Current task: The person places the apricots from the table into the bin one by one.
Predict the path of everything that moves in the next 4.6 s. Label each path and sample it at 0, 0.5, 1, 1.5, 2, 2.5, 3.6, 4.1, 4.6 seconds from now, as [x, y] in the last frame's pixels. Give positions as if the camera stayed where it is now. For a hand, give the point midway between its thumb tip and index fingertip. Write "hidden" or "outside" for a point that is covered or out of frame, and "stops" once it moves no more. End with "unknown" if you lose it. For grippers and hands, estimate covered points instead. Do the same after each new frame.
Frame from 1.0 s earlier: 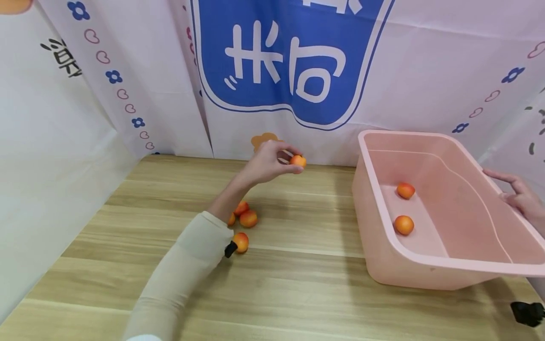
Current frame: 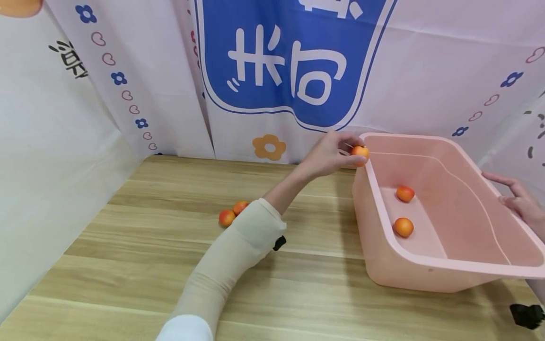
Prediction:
orange-red apricot: [360, 154] [387, 150] [414, 156] [435, 162] [443, 171] [444, 177] [427, 191] [408, 206] [408, 206]
left hand: [357, 154] [384, 147] [407, 150] [429, 156] [440, 164] [441, 170] unknown

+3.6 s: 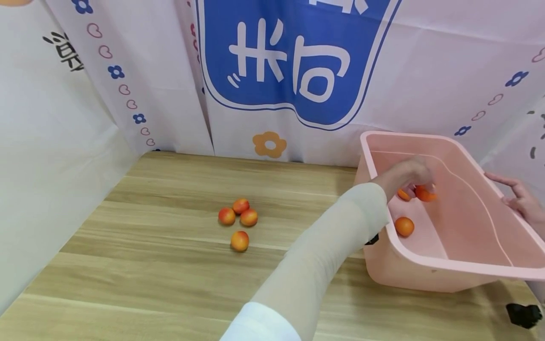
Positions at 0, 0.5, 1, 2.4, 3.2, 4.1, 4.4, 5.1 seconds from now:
orange-red apricot: [434, 190] [420, 206] stops

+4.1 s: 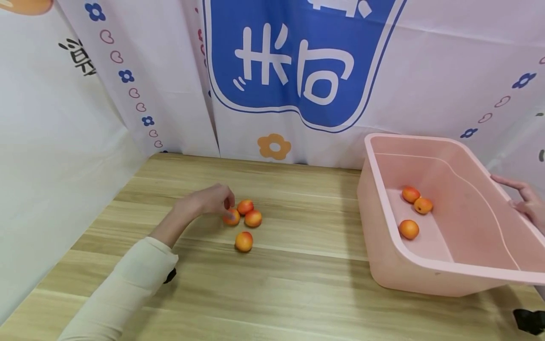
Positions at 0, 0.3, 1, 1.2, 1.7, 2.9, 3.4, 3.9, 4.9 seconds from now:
orange-red apricot: [232, 217] [231, 217] [230, 213] [230, 212] [230, 201] [277, 175] [294, 169] [330, 166] [414, 175]
left hand: [226, 215] [225, 218] [225, 214] [226, 211] [226, 202] [274, 177] [293, 170] [329, 169] [414, 179]

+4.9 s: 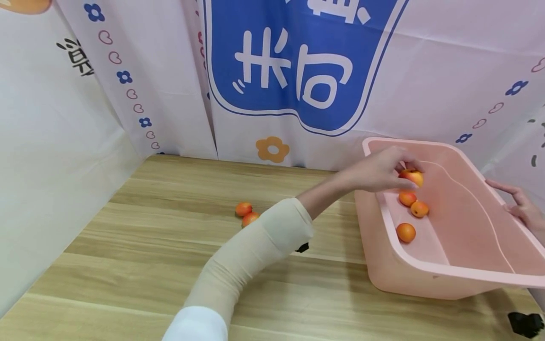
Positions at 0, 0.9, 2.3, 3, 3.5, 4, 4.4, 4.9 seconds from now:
orange-red apricot: [411, 178] [441, 193] [427, 201] hidden hidden hidden hidden hidden
left hand: [411, 183] [439, 195] [426, 195] unknown

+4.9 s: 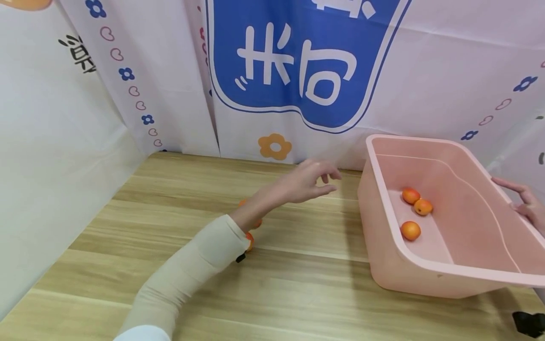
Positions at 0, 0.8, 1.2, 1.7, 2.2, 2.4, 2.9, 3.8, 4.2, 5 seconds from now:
orange-red apricot: [249, 242] [249, 242] [249, 242] [246, 242] [249, 242] [252, 236] [265, 224] [283, 215] [294, 199] [324, 192]
left hand: [331, 184] [270, 201] [251, 226] [243, 244] [244, 245] [249, 237] [261, 225] [280, 219] [293, 196] [322, 194]

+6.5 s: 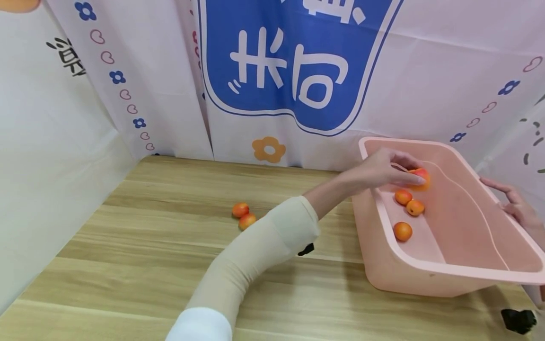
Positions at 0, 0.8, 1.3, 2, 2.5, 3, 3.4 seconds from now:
orange-red apricot: [419, 179] [432, 184] [427, 189] [422, 192] [403, 193] [385, 193] [385, 193]
left hand: [415, 177] [428, 181] [422, 183] [418, 184] unknown

